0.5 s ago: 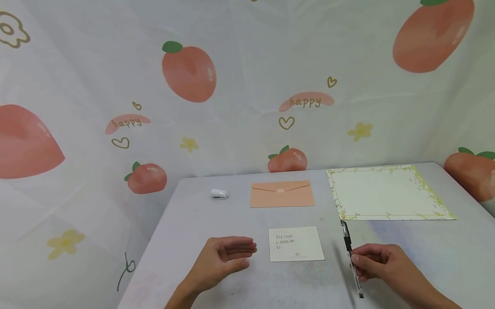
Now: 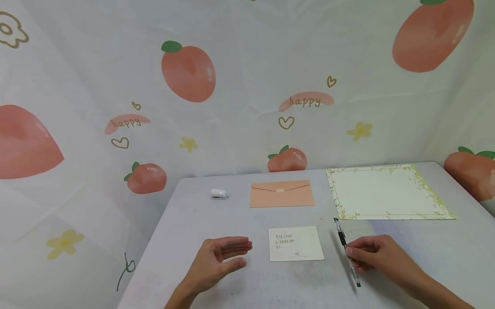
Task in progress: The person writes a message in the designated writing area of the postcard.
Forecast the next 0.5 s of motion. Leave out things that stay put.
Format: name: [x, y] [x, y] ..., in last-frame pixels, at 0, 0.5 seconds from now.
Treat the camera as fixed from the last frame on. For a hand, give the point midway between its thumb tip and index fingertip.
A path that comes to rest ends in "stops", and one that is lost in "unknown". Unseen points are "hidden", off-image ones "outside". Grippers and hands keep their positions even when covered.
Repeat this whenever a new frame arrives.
black gel pen: [347, 252] [337, 248]
right hand: [346, 255] [337, 250]

